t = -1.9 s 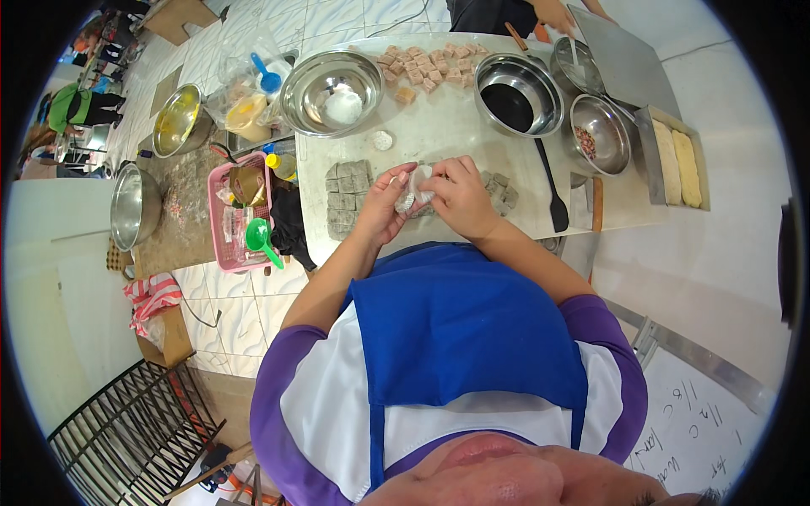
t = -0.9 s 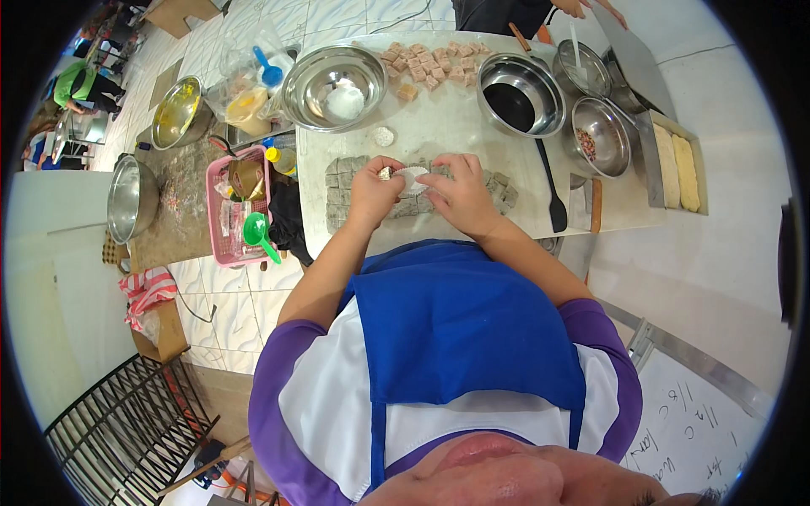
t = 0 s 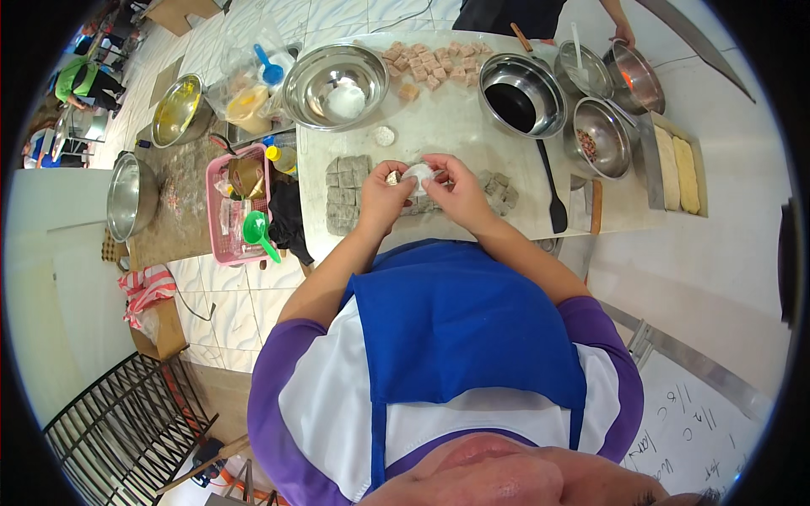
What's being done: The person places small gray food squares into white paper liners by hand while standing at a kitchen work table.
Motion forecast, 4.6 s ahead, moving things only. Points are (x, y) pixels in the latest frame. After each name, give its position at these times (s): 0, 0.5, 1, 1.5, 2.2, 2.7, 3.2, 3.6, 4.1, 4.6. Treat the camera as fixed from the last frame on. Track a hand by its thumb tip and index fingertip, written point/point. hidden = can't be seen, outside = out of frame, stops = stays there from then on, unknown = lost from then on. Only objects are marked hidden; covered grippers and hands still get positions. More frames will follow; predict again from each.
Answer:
stack of white paper liners: (392, 178) (403, 178) (389, 173) (390, 177) (342, 193) (330, 202) (351, 207) (364, 195) (376, 205) (391, 224)
white paper liner: (419, 177) (423, 176) (415, 175) (407, 184) (410, 134) stops
left hand: (414, 177)/(409, 173) (421, 183)/(416, 176) (409, 177)/(403, 167) (404, 184)/(403, 173) (365, 187)/(356, 180) (345, 194)/(337, 189) (347, 189)/(348, 188) (347, 181)/(362, 174) (372, 192)/(381, 186) (393, 208)/(397, 199)
right hand: (423, 188)/(424, 163) (435, 174)/(432, 167) (427, 184)/(421, 159) (416, 211)/(406, 157) (408, 150)/(410, 123) (406, 149)/(396, 126) (408, 176)/(403, 165) (398, 177)/(394, 163) (411, 180)/(412, 174) (405, 176)/(405, 162)

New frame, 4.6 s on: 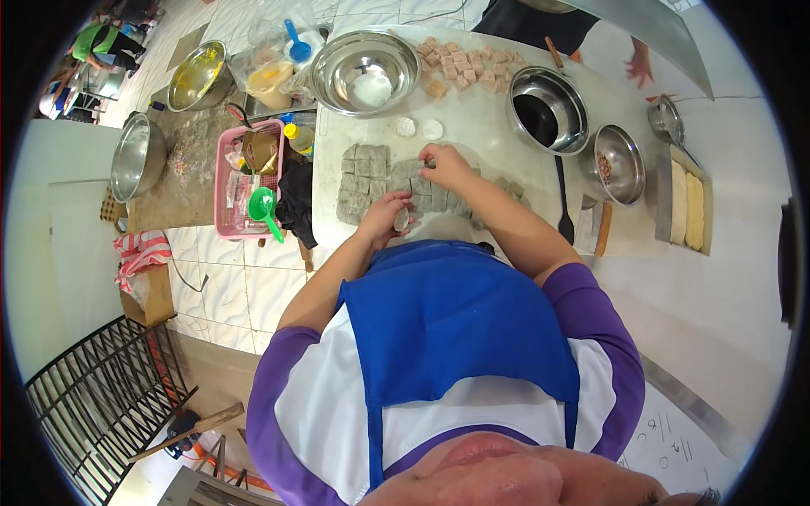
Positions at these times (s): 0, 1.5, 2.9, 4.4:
stack of white paper liners: (401, 219) (392, 192) (392, 194) (392, 201)
gray food square: (429, 163) (432, 131) (429, 130) (423, 130)
left hand: (405, 203)/(410, 195) (396, 169)/(400, 172) (397, 174)/(400, 171) (396, 182)/(399, 177)
right hand: (421, 172)/(423, 158) (435, 142)/(434, 124) (436, 138)/(436, 120) (433, 138)/(424, 118)

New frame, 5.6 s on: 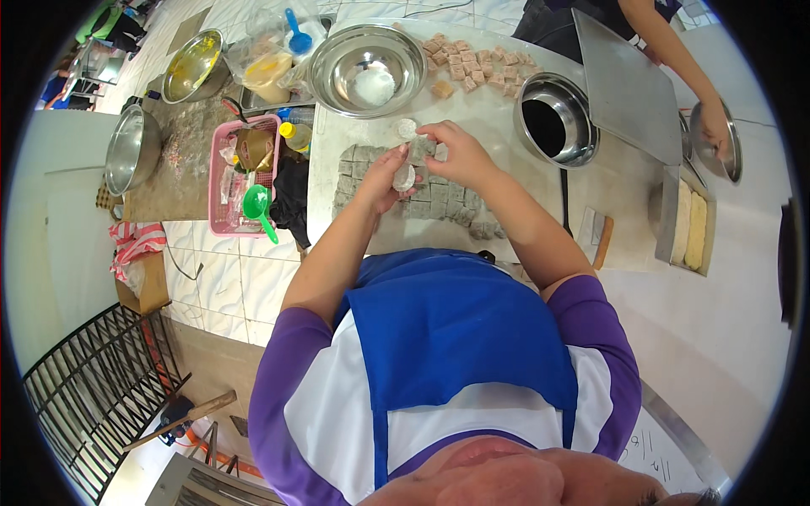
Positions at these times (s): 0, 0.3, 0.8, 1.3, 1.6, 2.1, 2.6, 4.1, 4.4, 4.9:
stack of white paper liners: (404, 177) (399, 178) (362, 197) (374, 199) (399, 206) (403, 194) (420, 183) (393, 180) (416, 180) (443, 187)
white paper liner: (438, 152) (409, 152) (364, 179) (380, 182) (419, 186) (499, 168) (436, 132) stops
gray food square: (423, 148) (418, 154) (418, 169) (420, 169) hidden hidden hidden hidden hidden hidden
left hand: (406, 149)/(413, 150) (401, 154)/(405, 147) (356, 178)/(365, 173) (371, 179)/(380, 177) (401, 185)/(410, 184) (399, 181)/(411, 174) (422, 190)/(427, 161) (399, 192)/(391, 161) (425, 201)/(421, 160) (447, 206)/(453, 168)
right hand: (430, 159)/(423, 133) (425, 164)/(419, 137) (424, 178)/(415, 158) (421, 180)/(417, 158) (419, 194)/(415, 167) (499, 165)/(499, 154) (428, 188)/(423, 185) (418, 160)/(417, 156) (419, 185)/(417, 183) (456, 187)/(449, 185)

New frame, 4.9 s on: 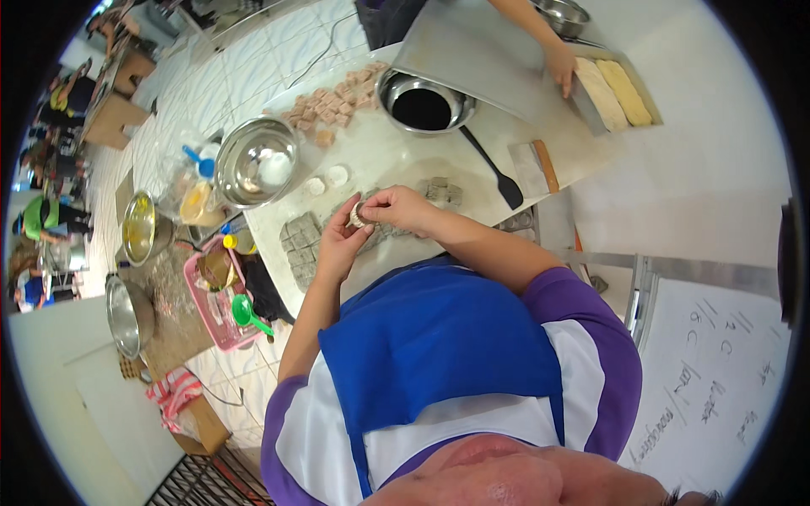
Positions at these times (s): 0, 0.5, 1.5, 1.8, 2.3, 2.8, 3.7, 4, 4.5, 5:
stack of white paper liners: (358, 215) (359, 205) (444, 193) (402, 207) (353, 212) (354, 224) (349, 221) (342, 220) (341, 217) (319, 228)
white paper liner: hidden hidden hidden hidden hidden hidden hidden (351, 216) (349, 210) (376, 159)
left hand: (370, 227)/(358, 195) (360, 214)/(352, 187) (461, 210)/(434, 173) (424, 222)/(396, 180) (373, 227)/(353, 188) (376, 237)/(352, 198) (369, 229)/(349, 199) (358, 223)/(346, 201) (357, 222)/(344, 202) (335, 229)/(319, 212)
right hand: (367, 209)/(363, 210) (538, 160)/(540, 157) (459, 198)/(454, 193) (410, 209)/(407, 204) (360, 211)/(357, 211) (358, 226)/(356, 223) (357, 214)/(357, 212) (357, 210)/(359, 209) (353, 214)/(355, 216) (376, 167)/(374, 165)

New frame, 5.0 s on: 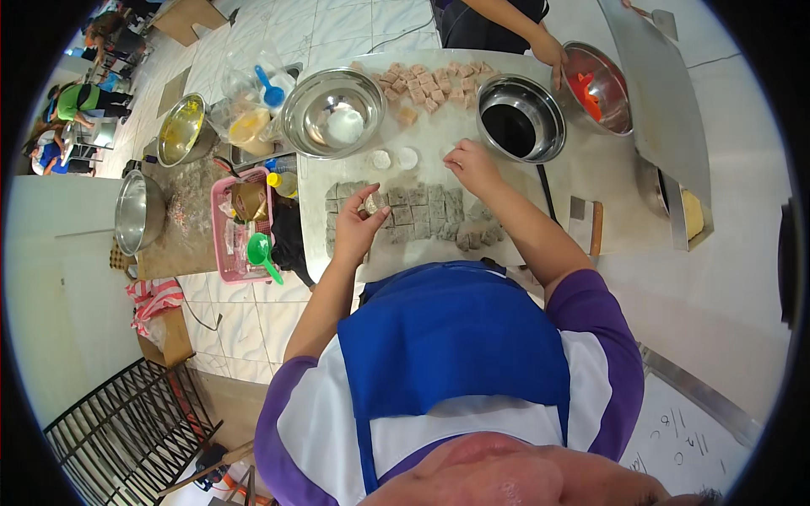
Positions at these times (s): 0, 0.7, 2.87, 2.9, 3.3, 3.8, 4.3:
stack of white paper liners: (372, 202) (374, 206) (415, 216) (415, 216) (415, 216) (417, 223) (418, 223)
white paper liner: (451, 158) (427, 159) stops
left hand: (388, 210)/(378, 187) (381, 208)/(378, 187) (423, 228)/(428, 198) (422, 228)/(428, 198) (419, 231)/(427, 200) (419, 238)/(425, 207) (417, 236)/(425, 208)
right hand: (448, 165)/(446, 162) (432, 169)/(425, 162) (429, 227)/(426, 223) (428, 228)/(425, 224) (427, 229)/(424, 224) stops

